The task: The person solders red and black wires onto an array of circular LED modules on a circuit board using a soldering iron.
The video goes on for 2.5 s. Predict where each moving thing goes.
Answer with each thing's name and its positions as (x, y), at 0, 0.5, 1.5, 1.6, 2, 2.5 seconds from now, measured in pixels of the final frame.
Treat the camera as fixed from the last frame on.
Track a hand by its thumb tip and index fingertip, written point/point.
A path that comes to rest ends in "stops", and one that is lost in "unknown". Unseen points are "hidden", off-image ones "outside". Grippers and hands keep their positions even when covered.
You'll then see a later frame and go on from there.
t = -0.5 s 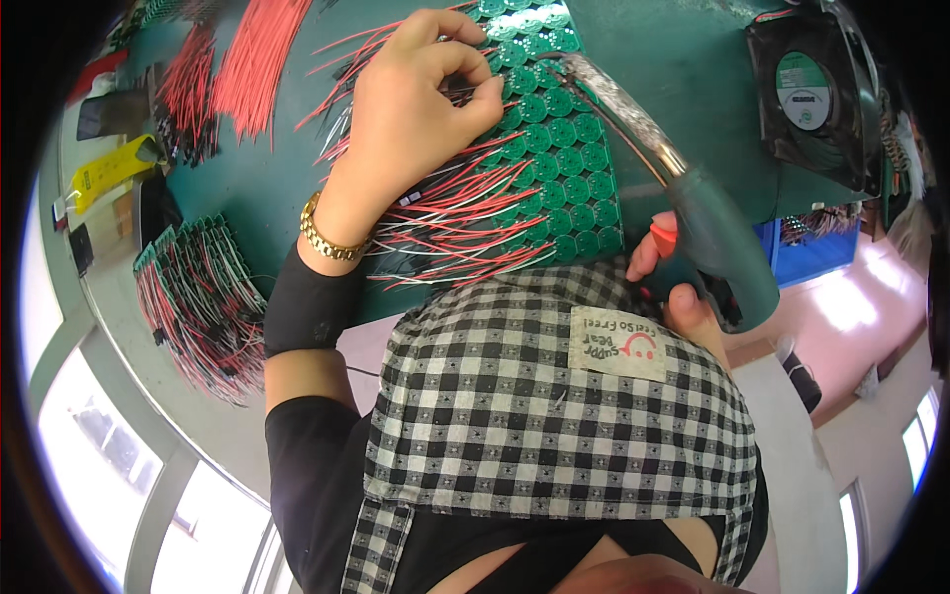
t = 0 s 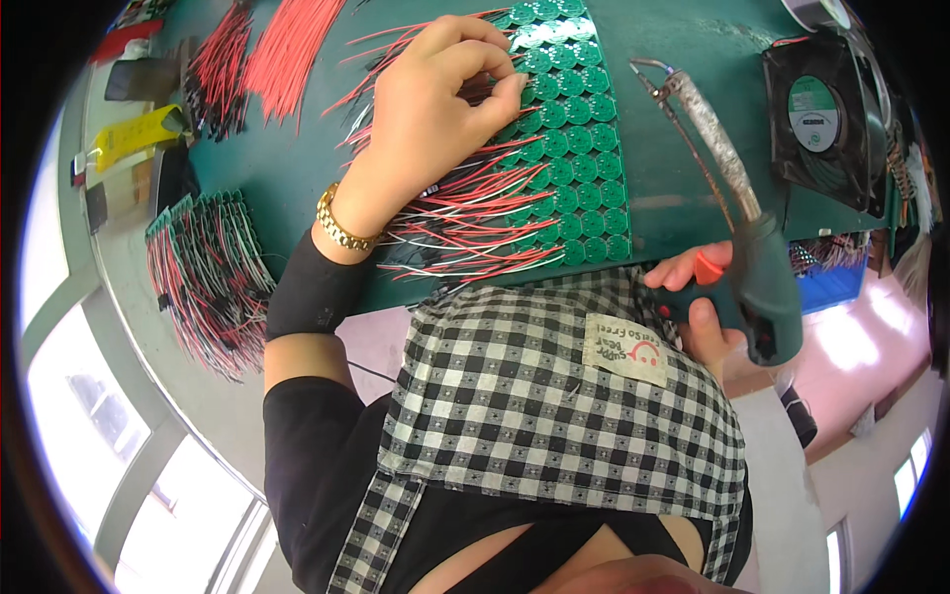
green-handled soldering gun: (750, 238) (700, 223) (690, 216) (691, 216) (695, 209) (738, 192)
bunch of black wires: (478, 89) (487, 124) (494, 116) (494, 114) (495, 111) (487, 106)
left hand: (509, 87)/(501, 80) (510, 114)/(502, 109) (512, 108)/(504, 101) (511, 107)/(503, 102) (512, 101)/(502, 101) (507, 100)/(499, 96)
right hand: (702, 302)/(709, 235) (704, 323)/(672, 248) (679, 318)/(663, 247) (681, 319)/(662, 242) (690, 316)/(670, 228) (765, 296)/(696, 213)

